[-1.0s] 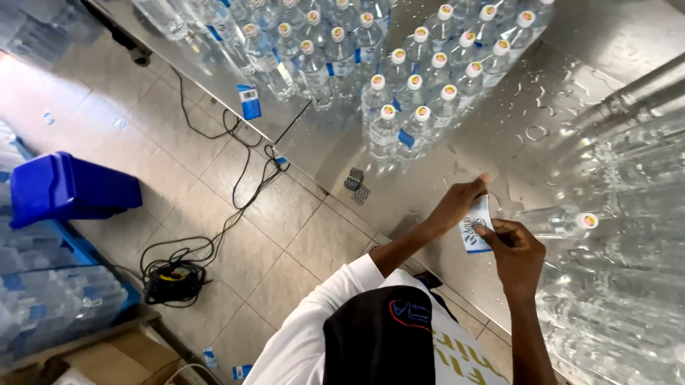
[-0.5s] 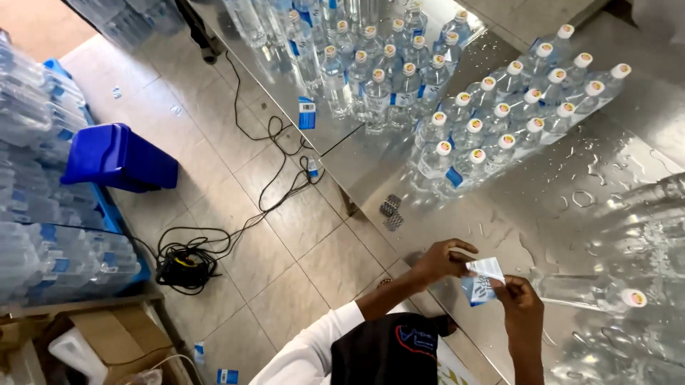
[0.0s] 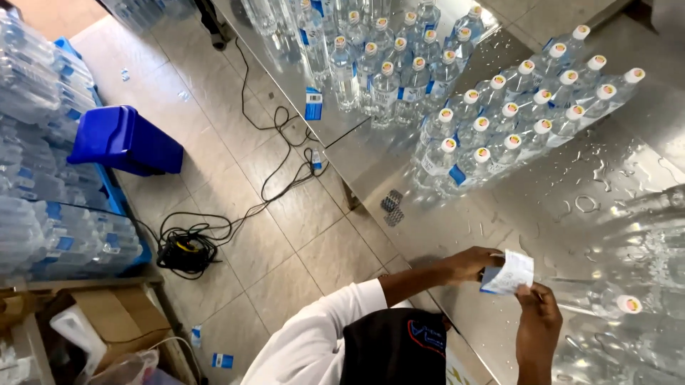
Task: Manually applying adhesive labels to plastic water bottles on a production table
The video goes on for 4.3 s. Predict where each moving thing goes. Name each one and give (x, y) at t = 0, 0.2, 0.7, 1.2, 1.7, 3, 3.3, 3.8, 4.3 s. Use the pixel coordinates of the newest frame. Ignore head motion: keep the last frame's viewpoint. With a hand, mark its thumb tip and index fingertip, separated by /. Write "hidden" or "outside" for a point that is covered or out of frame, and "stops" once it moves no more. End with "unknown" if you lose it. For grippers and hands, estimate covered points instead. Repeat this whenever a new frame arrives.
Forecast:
blue and white label sleeve: (508, 274) (521, 275) (554, 249) (640, 279) (613, 301) (600, 302) (597, 299) stops
clear water bottle with white cap: (586, 297) (586, 297) (586, 297) (586, 297) (586, 297) (609, 294) (605, 292) (609, 293) (612, 293)
left hand: (507, 263)/(513, 262) (517, 250)/(532, 250) (566, 235)/(569, 234) (673, 276)/(677, 268) (638, 287)/(629, 280) (581, 286)/(609, 263) (580, 295)/(600, 267) (586, 278)/(591, 265) (581, 286)/(588, 267)
right hand: (522, 290)/(526, 287) (541, 306)/(544, 302) outside (666, 297)/(663, 279) (615, 321)/(632, 316) (626, 306)/(636, 289) (620, 310)/(627, 287) (631, 305)/(632, 289) (629, 311)/(624, 293)

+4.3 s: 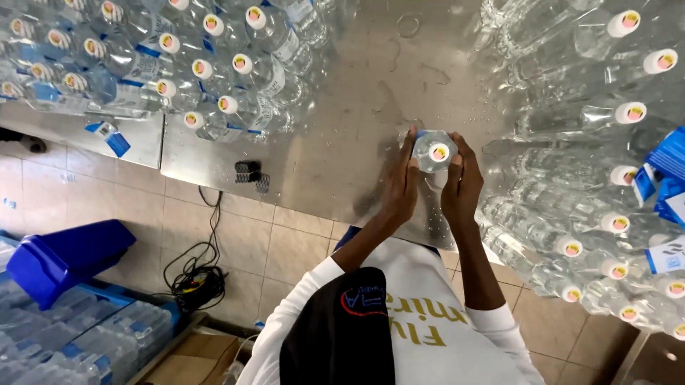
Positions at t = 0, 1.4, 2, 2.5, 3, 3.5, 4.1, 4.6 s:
blue and white label sleeve: (432, 160) (434, 160) (410, 134) outside hidden hidden hidden hidden
clear water bottle with white cap: (435, 153) (435, 165) (399, 141) outside outside hidden hidden hidden
left hand: (415, 159)/(416, 131) (421, 149)/(429, 137) (234, 325)/(284, 291) (163, 323)/(208, 250) (178, 267)/(208, 226) (179, 274)/(202, 247) (216, 220)/(225, 211) (281, 182)/(262, 161)
right hand: (459, 158)/(456, 135) (465, 168)/(473, 141) (413, 107)/(424, 90) outside (391, 218)/(331, 212) (295, 236)/(299, 215) (273, 178)/(273, 169) (269, 172)/(265, 165)

